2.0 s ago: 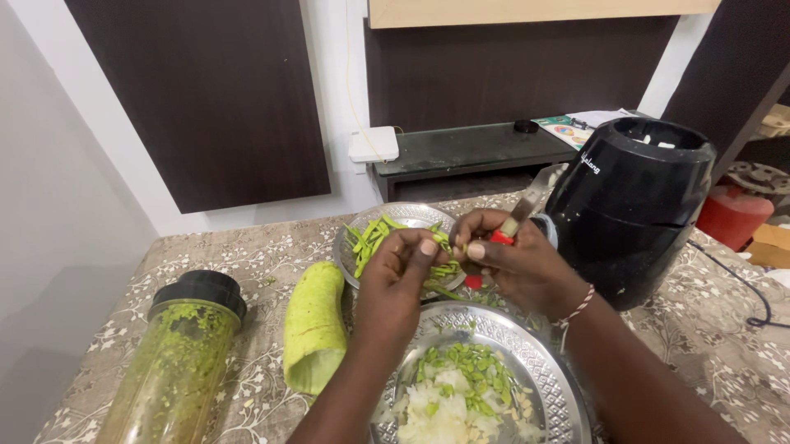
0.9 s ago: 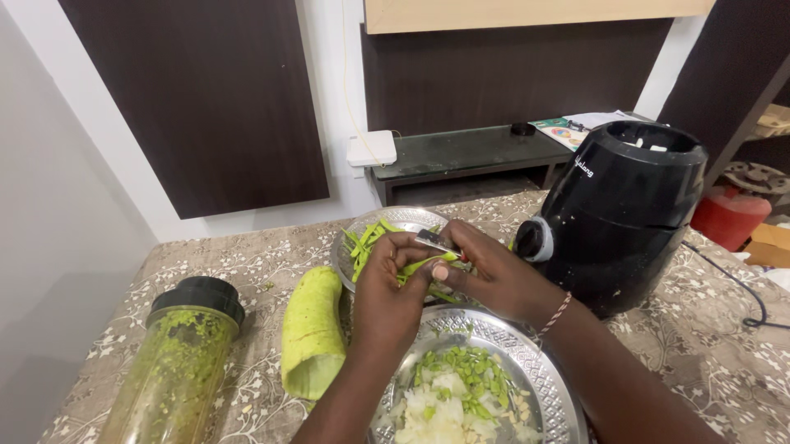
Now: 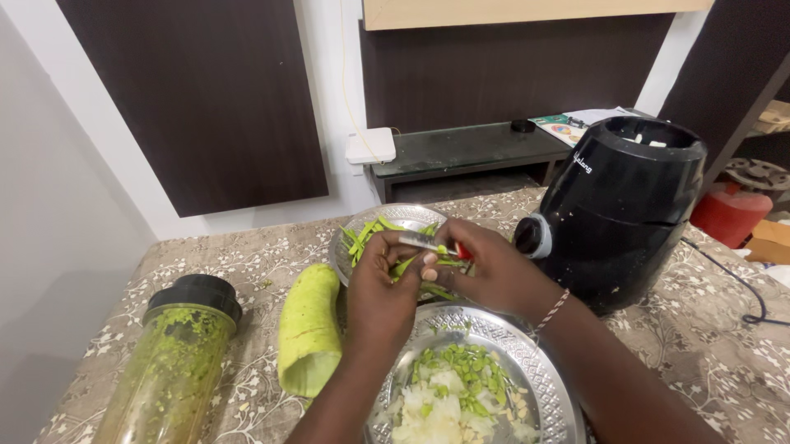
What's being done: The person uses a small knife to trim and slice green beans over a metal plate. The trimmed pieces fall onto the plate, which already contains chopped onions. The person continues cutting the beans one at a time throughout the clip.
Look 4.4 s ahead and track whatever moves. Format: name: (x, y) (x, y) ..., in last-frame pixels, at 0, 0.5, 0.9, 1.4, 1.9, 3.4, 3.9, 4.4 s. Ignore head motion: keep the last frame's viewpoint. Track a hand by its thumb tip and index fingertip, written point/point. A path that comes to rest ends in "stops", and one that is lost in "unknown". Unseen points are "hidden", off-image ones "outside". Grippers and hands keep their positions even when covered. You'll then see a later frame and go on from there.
small red-handled knife: (438, 247) (472, 235) (474, 228) (488, 220) (495, 225) (465, 246) (464, 245) (516, 217)
green bean: (422, 255) (421, 256) (426, 252) (418, 254) (427, 250) (434, 250) (439, 262) (428, 241)
left hand: (430, 260)/(419, 246) (431, 259)/(418, 248) (429, 254)/(417, 241) (431, 255)/(415, 246) (437, 258)/(427, 234) (432, 263)/(433, 239) (434, 261)/(438, 250) (421, 249)/(434, 236)
right hand: (424, 277)/(439, 259) (446, 262)/(442, 250) (441, 253)/(442, 250) (467, 230)/(459, 234) (456, 247)/(457, 239) (438, 264)/(444, 251) (438, 269)/(441, 252) (488, 232)/(487, 235)

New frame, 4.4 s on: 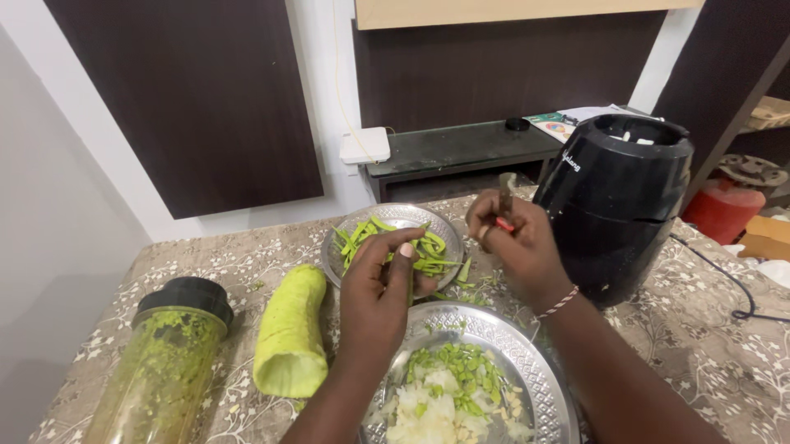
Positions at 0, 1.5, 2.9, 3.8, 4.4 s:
small red-handled knife: (505, 215) (434, 248) (454, 228) stops
green bean: (416, 241) (424, 260) (416, 248) (416, 246) (411, 241)
left hand: (410, 248)/(423, 235) (420, 262)/(425, 261) (406, 252)/(408, 248) (406, 252)/(408, 247) (396, 245)/(396, 246)
right hand: (478, 230)/(477, 234) (422, 271)/(433, 264) (429, 249)/(429, 247) (426, 237)/(426, 243) (427, 250)/(423, 248)

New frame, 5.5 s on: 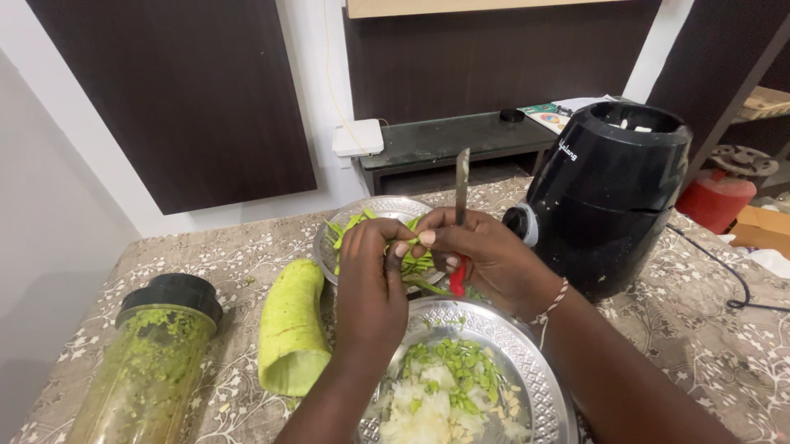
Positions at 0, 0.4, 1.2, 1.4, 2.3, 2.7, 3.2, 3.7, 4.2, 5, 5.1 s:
small red-handled knife: (460, 222) (452, 234) (472, 223) (471, 235) (470, 248) (503, 216) (475, 214) (434, 205) (431, 233) (428, 244) (427, 242)
green bean: (411, 242) (413, 246) (417, 237) (420, 236) (431, 268) (410, 258) (405, 261) (411, 244) (431, 246) (424, 249) (424, 249)
left hand: (399, 244)/(404, 236) (402, 243)/(405, 239) (412, 245)/(411, 232) (415, 246)/(414, 231) (428, 252)/(430, 243) (396, 229)/(400, 224) (395, 233)/(405, 231) (415, 245)/(421, 248) (421, 251)/(425, 250) (409, 249)/(419, 244) (409, 250)/(417, 247)
right hand: (429, 235)/(421, 235) (433, 236)/(424, 246) (428, 253)/(428, 243) (429, 251)/(429, 233) (435, 267)/(433, 247) (467, 229)/(464, 227) (450, 225)/(455, 218) (443, 222)/(434, 212) (423, 267)/(431, 251) (414, 266)/(431, 265) (418, 265)/(434, 261)

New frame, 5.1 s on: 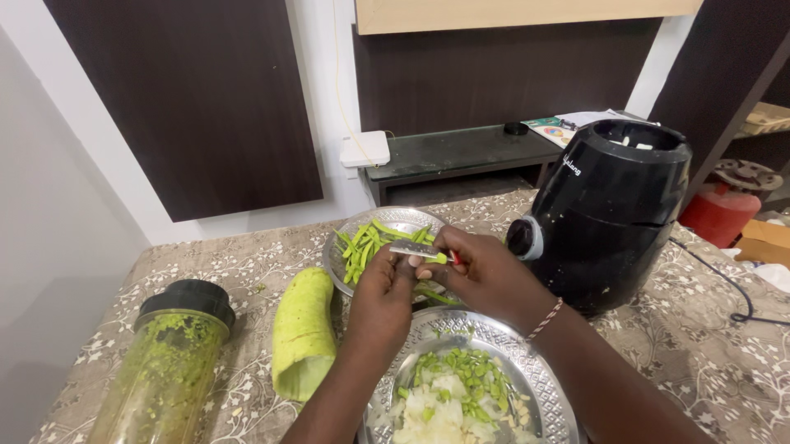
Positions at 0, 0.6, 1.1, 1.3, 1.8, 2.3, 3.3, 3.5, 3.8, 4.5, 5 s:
small red-handled knife: (432, 253) (449, 249) (437, 248) (434, 248) (430, 257) (443, 248) (466, 238) (463, 237) (467, 239) (469, 233) (489, 224)
left hand: (414, 260)/(422, 258) (410, 255)/(415, 254) (429, 264)/(425, 252) (426, 263)/(420, 253) (417, 264)/(416, 250) (418, 258)/(411, 250) (418, 258)/(414, 248) (417, 256)/(413, 246) (431, 257)/(420, 248) (430, 261)/(422, 250) (443, 268)/(430, 258)
right hand: (423, 275)/(439, 271) (427, 287)/(431, 265) (424, 277)/(432, 265) (420, 272)/(429, 269) (422, 273)/(423, 275) (420, 278)/(442, 264) (440, 258)/(438, 250) (443, 253)/(440, 247) (457, 260)/(446, 247) (448, 245)/(444, 246) (466, 226)/(458, 232)

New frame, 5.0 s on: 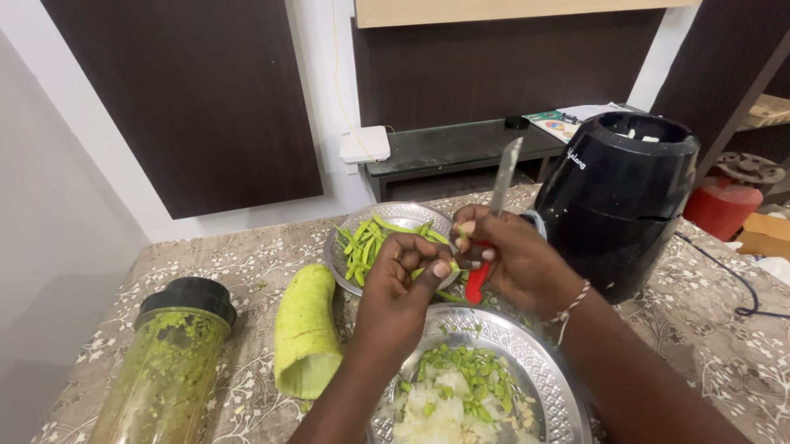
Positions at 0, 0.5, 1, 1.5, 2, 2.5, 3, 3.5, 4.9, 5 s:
small red-handled knife: (492, 220) (480, 234) (439, 245) (439, 251) (438, 253) (466, 239) (471, 251) (480, 254) (477, 250) (485, 265)
green bean: (433, 265) (420, 255) (438, 256) (438, 256) (433, 258) (429, 248) (442, 284) (432, 278) (437, 258) (445, 271)
left hand: (447, 264)/(434, 254) (417, 252)/(415, 240) (429, 256)/(426, 245) (429, 258)/(432, 248) (423, 258)/(423, 246) (420, 248)/(413, 240) (436, 264)/(440, 254) (420, 246)/(422, 249) (432, 265)/(441, 255) (445, 277)/(456, 261)
right hand: (470, 221)/(462, 228) (469, 244)/(452, 246) (428, 279)/(432, 263) (429, 267)/(436, 274) (428, 272)/(446, 274) (440, 256)/(443, 249) (448, 275)/(460, 260) (454, 281)/(459, 267) (496, 259)/(486, 250) (476, 284)/(474, 263)

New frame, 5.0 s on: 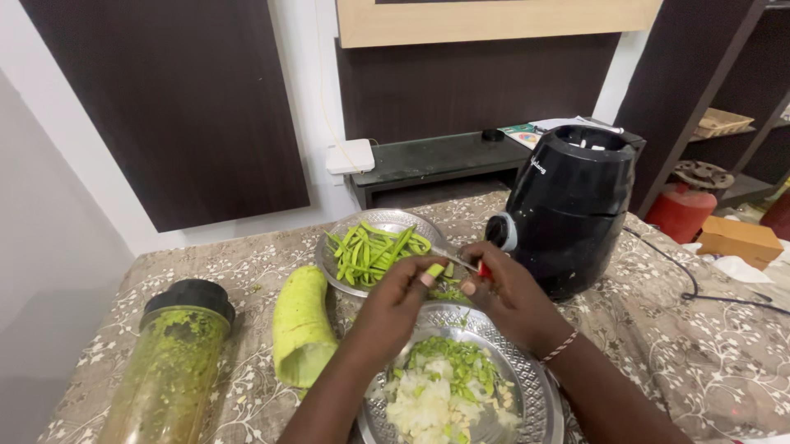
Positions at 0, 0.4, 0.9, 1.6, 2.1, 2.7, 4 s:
small red-handled knife: (469, 265) (456, 281) (451, 289) (463, 279) (481, 273) (472, 291) (492, 283)
green bean: (433, 271) (454, 291) (449, 290) (447, 288) (445, 281) (435, 275) (431, 283)
left hand: (433, 277)/(443, 262) (444, 295)/(446, 290) (435, 297)/(446, 281) (439, 290)/(440, 285) (434, 288)/(434, 282) (431, 276)/(430, 267) (433, 278)/(432, 261)
right hand: (461, 282)/(459, 264) (446, 306)/(455, 295) (446, 304)/(453, 302) (454, 299)/(455, 282) (459, 281)/(458, 282) (456, 319)/(455, 300) (471, 293)/(471, 279)

